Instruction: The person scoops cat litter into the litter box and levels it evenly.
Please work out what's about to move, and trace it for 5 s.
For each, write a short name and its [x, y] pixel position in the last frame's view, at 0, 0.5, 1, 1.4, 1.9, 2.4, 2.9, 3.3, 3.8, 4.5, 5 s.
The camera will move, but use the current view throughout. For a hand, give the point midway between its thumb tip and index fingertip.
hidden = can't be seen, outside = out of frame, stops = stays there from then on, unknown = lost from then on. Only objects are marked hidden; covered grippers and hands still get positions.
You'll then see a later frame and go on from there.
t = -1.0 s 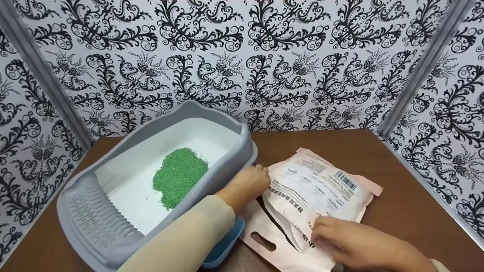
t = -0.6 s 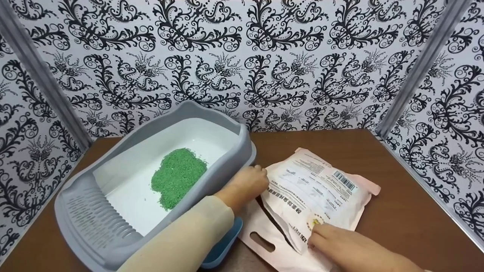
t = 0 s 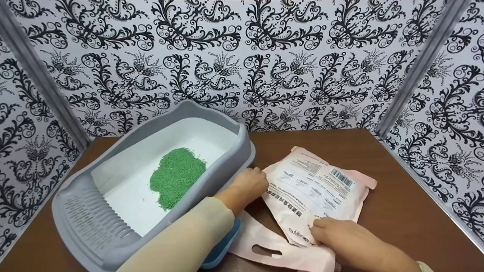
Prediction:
pink cat litter bag: [309, 201] [308, 188] [310, 185] [314, 181] [318, 180] [319, 179] [319, 179] [316, 178] [317, 178] stops
left hand: [261, 188] [258, 192] [261, 191] [264, 191] [267, 182] [265, 184] [264, 183] [265, 184] [265, 187] [279, 171] [281, 175]
right hand: [324, 250] [337, 231] [349, 216] [359, 205] [359, 199] [357, 197] [360, 193] [339, 184] [335, 197] [335, 192] [336, 191]

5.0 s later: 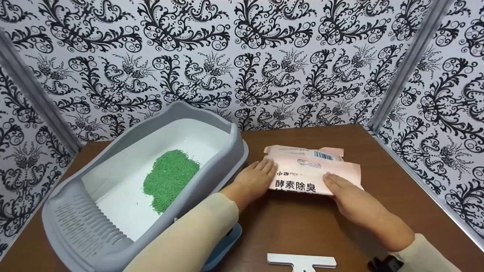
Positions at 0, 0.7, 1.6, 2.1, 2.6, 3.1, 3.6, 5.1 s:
white bag clip: [302, 262] [302, 262] [302, 262] [301, 261] [302, 261] [301, 247] [301, 241] [308, 196]
right hand: [330, 187] [341, 188] [298, 250] [301, 267] [301, 269] [303, 253] [299, 245] [314, 205]

